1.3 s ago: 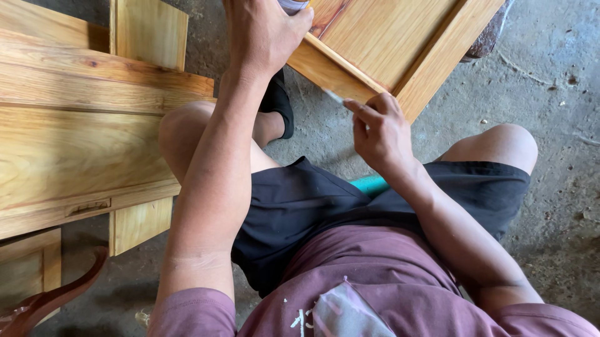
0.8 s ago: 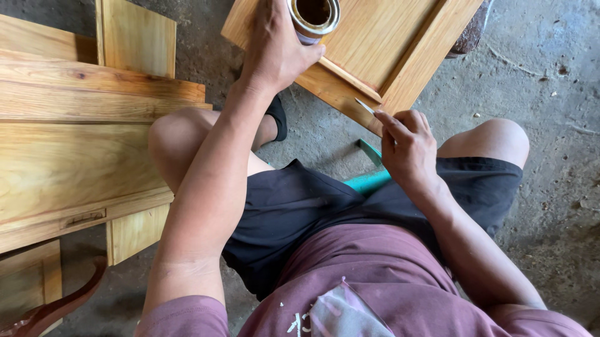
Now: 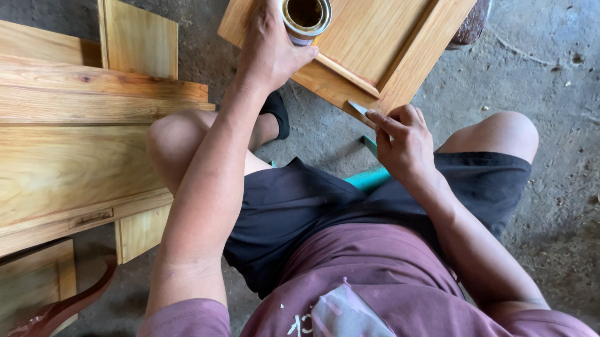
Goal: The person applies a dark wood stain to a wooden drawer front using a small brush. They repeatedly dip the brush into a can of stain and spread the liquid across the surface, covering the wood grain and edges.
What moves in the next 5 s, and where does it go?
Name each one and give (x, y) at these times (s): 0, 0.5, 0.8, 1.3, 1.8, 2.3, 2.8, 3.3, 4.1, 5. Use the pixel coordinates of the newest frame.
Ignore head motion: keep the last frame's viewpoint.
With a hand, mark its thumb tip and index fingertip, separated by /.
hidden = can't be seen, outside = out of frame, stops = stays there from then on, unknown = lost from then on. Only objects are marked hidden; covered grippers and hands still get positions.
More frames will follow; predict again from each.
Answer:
small pale brush: (363, 111) (345, 103) (377, 96) (370, 92) (363, 91) (411, 87) (412, 77) (421, 96) (421, 101) (395, 105)
right hand: (378, 127)/(369, 114) (365, 124)/(353, 110) (393, 109)/(379, 98) (389, 98)/(374, 91) (382, 95)/(368, 89) (427, 99)/(418, 89) (424, 93)/(414, 81) (432, 115)/(426, 102) (434, 116)/(426, 105) (402, 124)/(396, 109)

